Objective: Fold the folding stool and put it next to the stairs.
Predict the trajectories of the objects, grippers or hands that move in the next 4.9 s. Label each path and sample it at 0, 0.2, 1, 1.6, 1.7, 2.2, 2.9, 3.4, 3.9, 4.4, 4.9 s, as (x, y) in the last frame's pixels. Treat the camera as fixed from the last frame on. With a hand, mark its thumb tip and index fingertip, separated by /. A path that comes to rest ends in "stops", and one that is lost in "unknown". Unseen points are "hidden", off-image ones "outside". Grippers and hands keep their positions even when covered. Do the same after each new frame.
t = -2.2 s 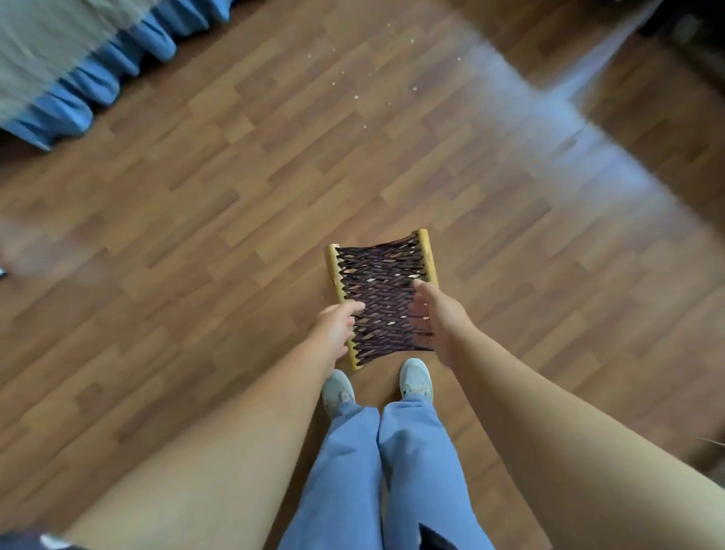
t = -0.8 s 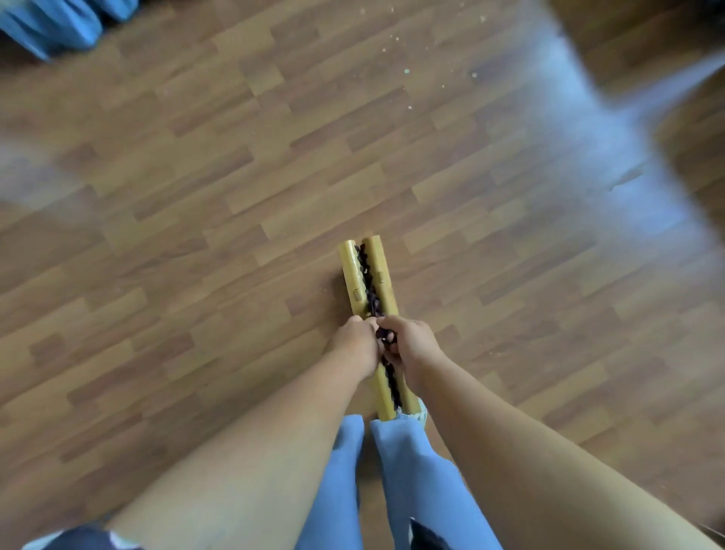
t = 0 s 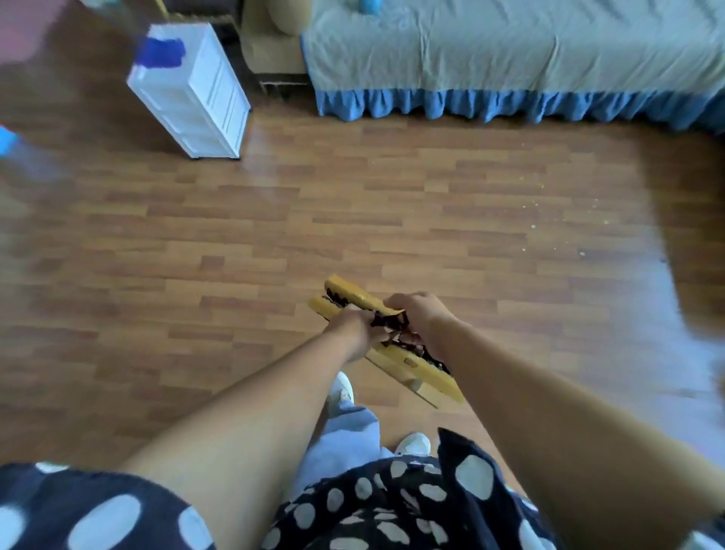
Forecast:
wooden folding stool with woven seat: (387, 340) (368, 315) (264, 203) (188, 134) (175, 126) (106, 110) (24, 64) outside outside outside outside
left hand: (387, 331)/(378, 330) (363, 309)/(361, 304) (247, 177)/(251, 189) (147, 111)/(155, 117) (119, 90)/(129, 101) (39, 63)/(42, 63) (9, 54)/(19, 61) outside outside outside outside
right hand: (383, 301)/(386, 307) (369, 283)/(377, 290) (264, 178)/(270, 179) (188, 112)/(196, 111) (182, 119)/(195, 121) (121, 100)/(130, 110) (25, 64)/(39, 66) outside outside outside outside

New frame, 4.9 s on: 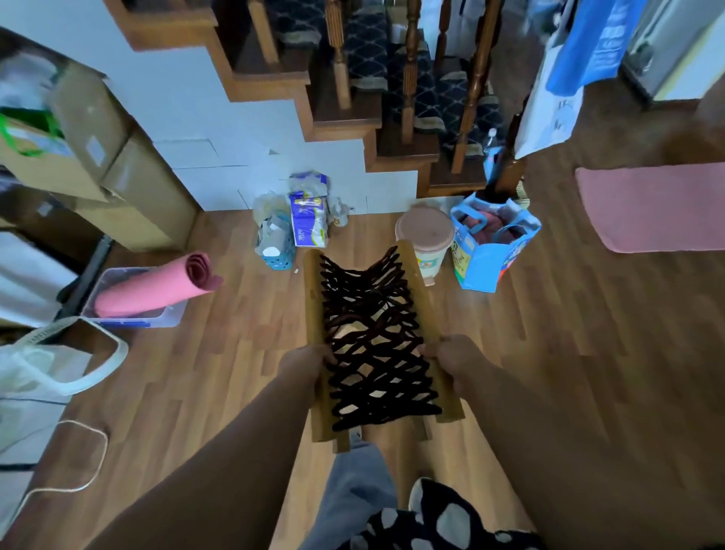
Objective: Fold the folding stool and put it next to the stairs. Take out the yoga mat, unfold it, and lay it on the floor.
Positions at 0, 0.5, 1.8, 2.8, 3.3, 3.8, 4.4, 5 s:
wooden folding stool with woven seat: (375, 340) (355, 269) (360, 232) (365, 220) stops
left hand: (338, 362)/(324, 360) (321, 273)/(315, 269) (344, 240)/(340, 234) (348, 235)/(351, 235) (357, 181)/(362, 193) (324, 156)/(330, 165) (261, 188)/(270, 192) (167, 306)/(191, 303)
right hand: (416, 350)/(430, 346) (383, 276)/(392, 279) (372, 237)/(376, 237) (376, 215)/(381, 219) (371, 182)/(374, 197) (350, 152)/(348, 167) (283, 173)/(290, 192) (203, 274)/(209, 288)

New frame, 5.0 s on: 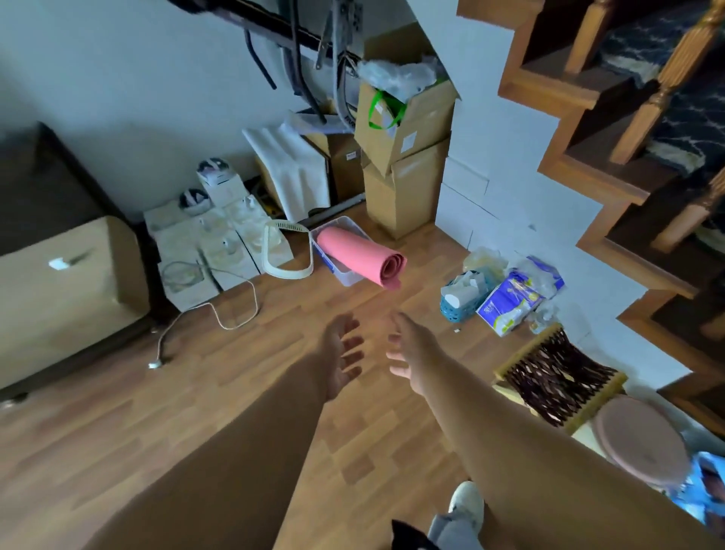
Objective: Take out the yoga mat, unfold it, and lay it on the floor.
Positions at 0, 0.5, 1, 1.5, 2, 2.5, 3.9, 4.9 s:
left hand: (352, 317)/(367, 328) (318, 323)/(333, 333) (408, 303)/(422, 315) (437, 313)/(448, 320) (407, 284)/(422, 294) (369, 237)/(383, 249) (357, 199)/(359, 209) (350, 203)/(352, 212)
right hand: (395, 315)/(388, 323) (373, 314)/(373, 327) (458, 298)/(448, 317) (482, 308)/(469, 321) (447, 273)/(439, 293) (411, 238)/(406, 258) (380, 188)/(379, 207) (364, 204)/(367, 220)

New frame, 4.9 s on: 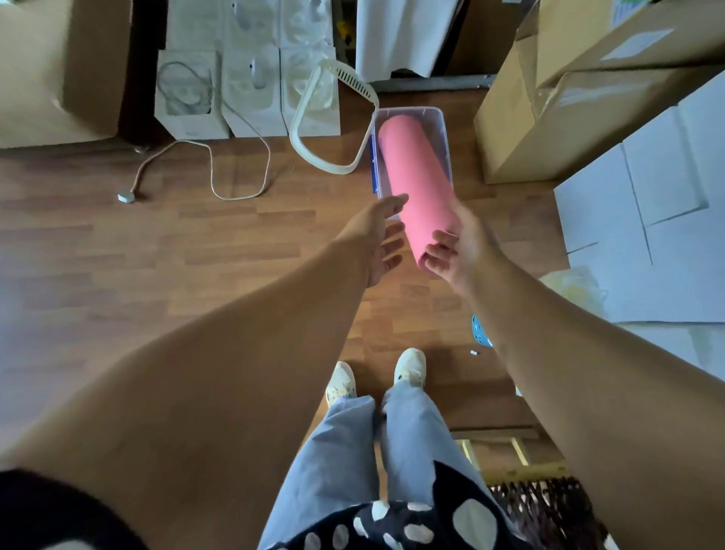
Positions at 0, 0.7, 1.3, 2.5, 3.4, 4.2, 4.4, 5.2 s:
pink yoga mat: (419, 187) (419, 187) (419, 187) (424, 198) (429, 192) (429, 199) (431, 201) (439, 210)
left hand: (413, 201)/(411, 211) (435, 189)/(428, 198) (441, 220)/(424, 221) (429, 216)/(425, 233) (433, 210)/(427, 224) (429, 208)/(426, 224) (427, 208)/(429, 223) (437, 230)/(439, 227)
right hand: (446, 204)/(436, 226) (452, 199)/(448, 215) (457, 230)/(450, 234) (443, 232)/(454, 240) (422, 238)/(439, 208) (416, 239)/(440, 207) (422, 226)/(454, 202) (434, 221)/(478, 208)

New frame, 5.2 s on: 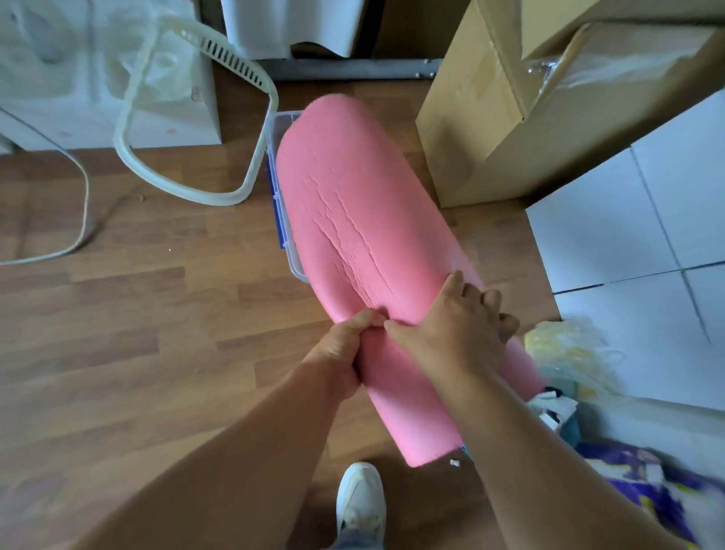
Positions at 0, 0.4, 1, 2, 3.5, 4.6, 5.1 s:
pink yoga mat: (385, 266) (130, 280) hidden hidden hidden hidden hidden
left hand: (390, 326)/(393, 320) (161, 386)/(162, 382) unknown
right hand: (382, 314)/(461, 277) (132, 388)/(280, 269) unknown

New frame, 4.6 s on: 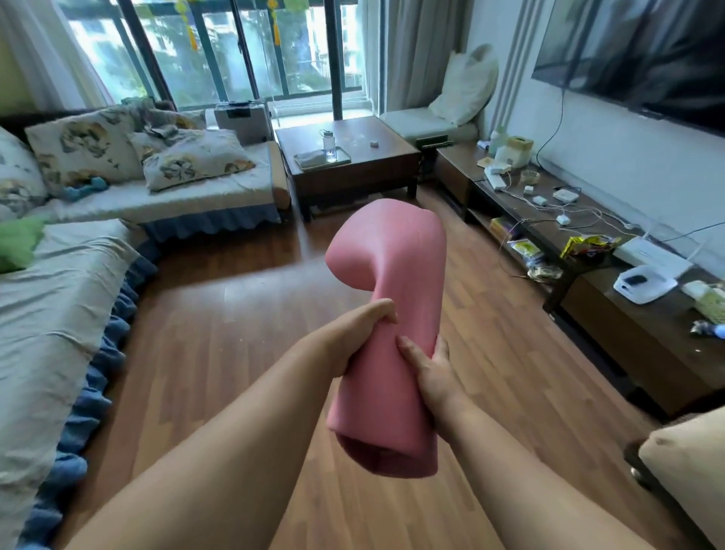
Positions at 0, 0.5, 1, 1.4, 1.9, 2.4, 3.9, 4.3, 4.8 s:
pink yoga mat: (391, 329) (386, 246) (383, 153) (364, 132) (371, 133) (375, 148) (371, 182) (394, 199) (404, 215)
left hand: (402, 321)/(404, 335) (379, 245)/(387, 244) (371, 155)/(384, 152) (356, 127)/(369, 124) (343, 138)/(350, 131) (358, 148)/(358, 164) (353, 208)/(356, 212) (382, 232)/(385, 236) (382, 252)/(390, 256)
right hand: (393, 335)/(428, 324) (380, 255)/(405, 255) (373, 174)/(381, 169) (354, 150)/(364, 144) (369, 125)/(366, 132) (368, 150)/(368, 147) (405, 194)/(400, 201) (433, 217)/(428, 222) (445, 239)/(438, 245)

